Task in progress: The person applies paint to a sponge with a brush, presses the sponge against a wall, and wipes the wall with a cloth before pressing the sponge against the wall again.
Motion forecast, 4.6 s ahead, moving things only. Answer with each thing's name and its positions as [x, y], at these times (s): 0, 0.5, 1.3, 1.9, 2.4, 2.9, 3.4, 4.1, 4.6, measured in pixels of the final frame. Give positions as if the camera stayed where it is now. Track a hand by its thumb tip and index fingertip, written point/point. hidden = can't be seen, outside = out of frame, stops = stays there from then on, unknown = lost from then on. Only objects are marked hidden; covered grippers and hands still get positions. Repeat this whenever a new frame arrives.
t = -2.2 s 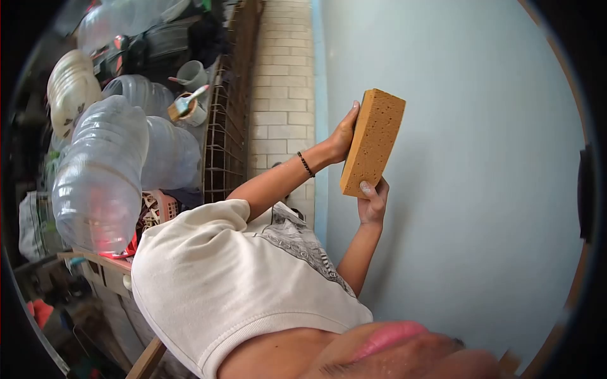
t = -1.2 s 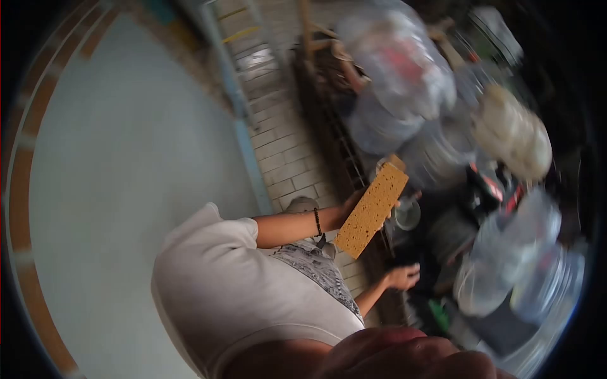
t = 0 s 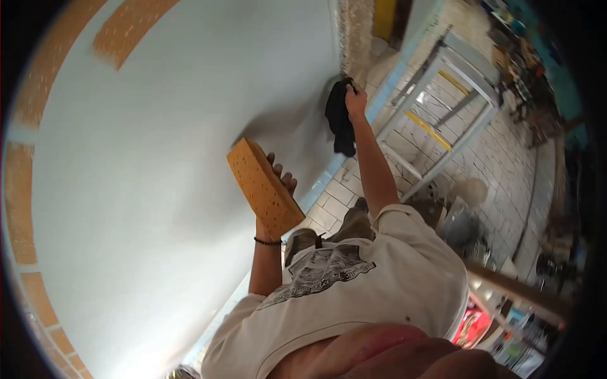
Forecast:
orange rectangular sponge: [266, 188] [270, 172] [290, 153] [277, 172] [278, 165] [267, 171] [262, 172] [253, 173] [247, 173]
black cloth: [340, 116] [318, 89] [341, 44] [323, 71] [325, 15] [327, 14] [328, 12] [276, 42] [277, 33]
left hand: [253, 174]/[272, 155] [256, 158]/[265, 134] [267, 141]/[284, 117] [252, 161]/[268, 137] [255, 152]/[273, 130] [245, 161]/[260, 136] [239, 162]/[253, 139] [228, 164]/[243, 139] [223, 163]/[239, 138]
right hand: [348, 85]/[350, 81] [330, 47]/[331, 44] outside [330, 14]/[329, 9] outside outside outside outside outside

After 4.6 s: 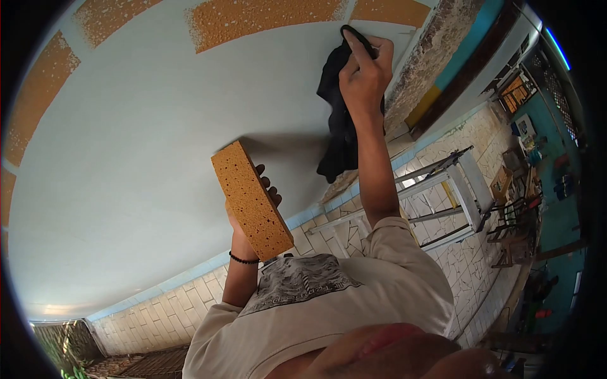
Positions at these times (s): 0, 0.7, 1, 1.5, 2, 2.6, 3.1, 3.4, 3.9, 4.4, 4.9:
orange rectangular sponge: [251, 201] [254, 203] [252, 202] [253, 200] [253, 201] [261, 211] [280, 201] [268, 211] [273, 214] [271, 214] [268, 213]
black cloth: [339, 104] [335, 114] [336, 109] [336, 109] [335, 112] [353, 204] [338, 187] [327, 164] [329, 159] [330, 157] [354, 135]
left hand: [235, 181]/[259, 169] [239, 184]/[260, 172] [236, 184]/[259, 171] [237, 179]/[260, 168] [237, 181]/[260, 170] [250, 190]/[274, 181] [273, 186]/[286, 170] [256, 194]/[265, 173] [263, 199]/[268, 176] [261, 200]/[268, 178] [256, 199]/[266, 178]
right hand: [359, 54]/[343, 33] [358, 48]/[347, 31] [361, 46]/[351, 30] [363, 49]/[351, 31] [363, 54]/[352, 37] [389, 189]/[386, 183] [355, 163]/[355, 159] [346, 142]/[346, 138] [346, 133]/[347, 127] [350, 133]/[352, 127] [369, 99]/[378, 91]

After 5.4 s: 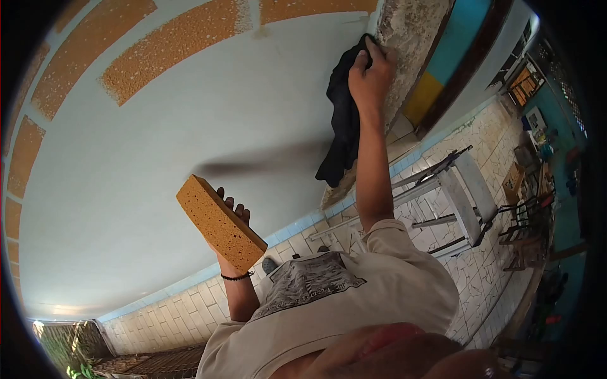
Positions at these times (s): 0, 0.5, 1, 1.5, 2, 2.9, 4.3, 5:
orange rectangular sponge: [221, 224] [220, 223] [219, 224] [219, 224] [218, 226] [214, 243] [222, 224] [213, 226]
black cloth: [343, 110] [356, 104] [350, 102] [339, 106] [328, 152] [351, 184] [347, 188] [331, 188]
left hand: [209, 210]/[220, 190] [208, 209]/[218, 190] [208, 210]/[217, 190] [201, 213]/[216, 194] [199, 216]/[213, 198] [202, 229]/[207, 213] [205, 219]/[213, 200] [185, 227]/[201, 200]
right hand: [363, 53]/[365, 38] [380, 40]/[381, 25] [375, 38]/[373, 21] [350, 46]/[343, 29] [352, 93]/[348, 80] [373, 143]/[367, 143] [352, 143]/[347, 155] [336, 144]/[332, 155]

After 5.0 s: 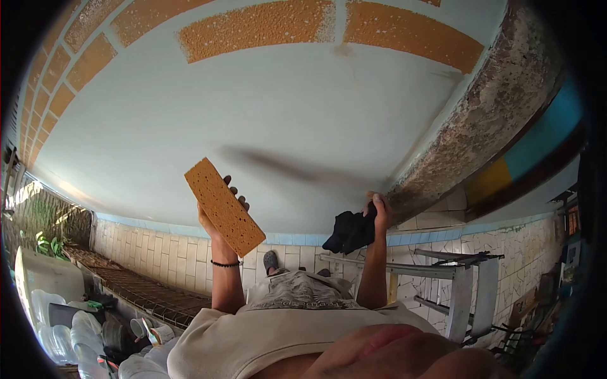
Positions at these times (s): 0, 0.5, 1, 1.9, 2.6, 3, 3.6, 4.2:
orange rectangular sponge: [224, 207] [223, 207] [193, 224] [149, 289] [126, 301] [118, 300] [138, 281] [172, 257]
black cloth: [351, 230] [348, 231] [290, 237] [152, 234] [89, 280] [135, 292] [117, 279] hidden
left hand: [199, 195]/[226, 179] [212, 194]/[229, 179] [185, 215]/[193, 199] [143, 302]/[136, 282] [131, 314]/[120, 309] [121, 309]/[118, 314] [144, 269]/[144, 285] [184, 236]/[187, 257]
right hand: [378, 192]/[369, 200] [378, 198]/[364, 203] [299, 193]/[288, 210] [140, 217]/[142, 215] [79, 267]/[77, 260] [132, 290]/[131, 297] [120, 282]/[122, 286] [155, 254]/[162, 269]

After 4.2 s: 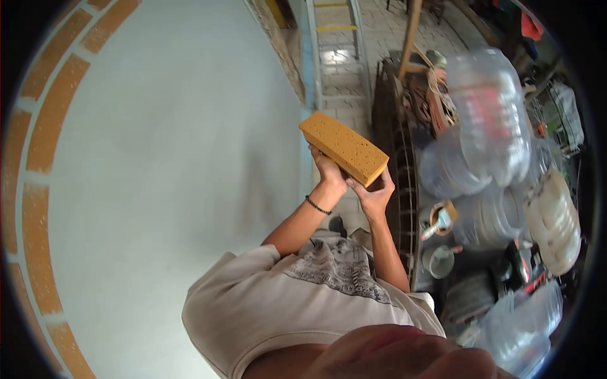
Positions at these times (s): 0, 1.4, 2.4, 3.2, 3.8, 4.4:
orange rectangular sponge: [343, 149] outside outside outside stops
left hand: [312, 142]/[337, 135] [259, 19]/[270, 14] [251, 16]/[262, 12] [249, 18]/[259, 14] stops
right hand: [348, 179]/[365, 159] outside outside outside outside outside

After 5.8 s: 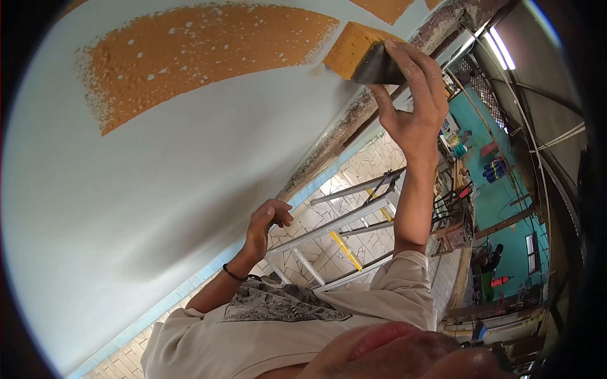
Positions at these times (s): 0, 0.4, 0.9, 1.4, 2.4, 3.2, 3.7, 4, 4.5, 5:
orange rectangular sponge: [365, 54] [365, 53] [366, 53] [367, 54] [425, 83] [348, 192] [342, 183] [336, 180] stops
left hand: [271, 208]/[289, 210] [265, 209]/[283, 212] [262, 210]/[282, 214] [264, 215]/[283, 215] [268, 221]/[286, 221] [311, 242]/[305, 222] [341, 232]/[329, 211] [324, 238]/[317, 232] [333, 231]/[325, 226] [333, 230]/[327, 224]
right hand: [376, 81]/[386, 43] [372, 79]/[384, 41] [372, 80]/[385, 42] [376, 82]/[390, 45] [426, 112]/[464, 90] [375, 207]/[368, 188] [365, 190]/[355, 177] [359, 183]/[343, 172] stops

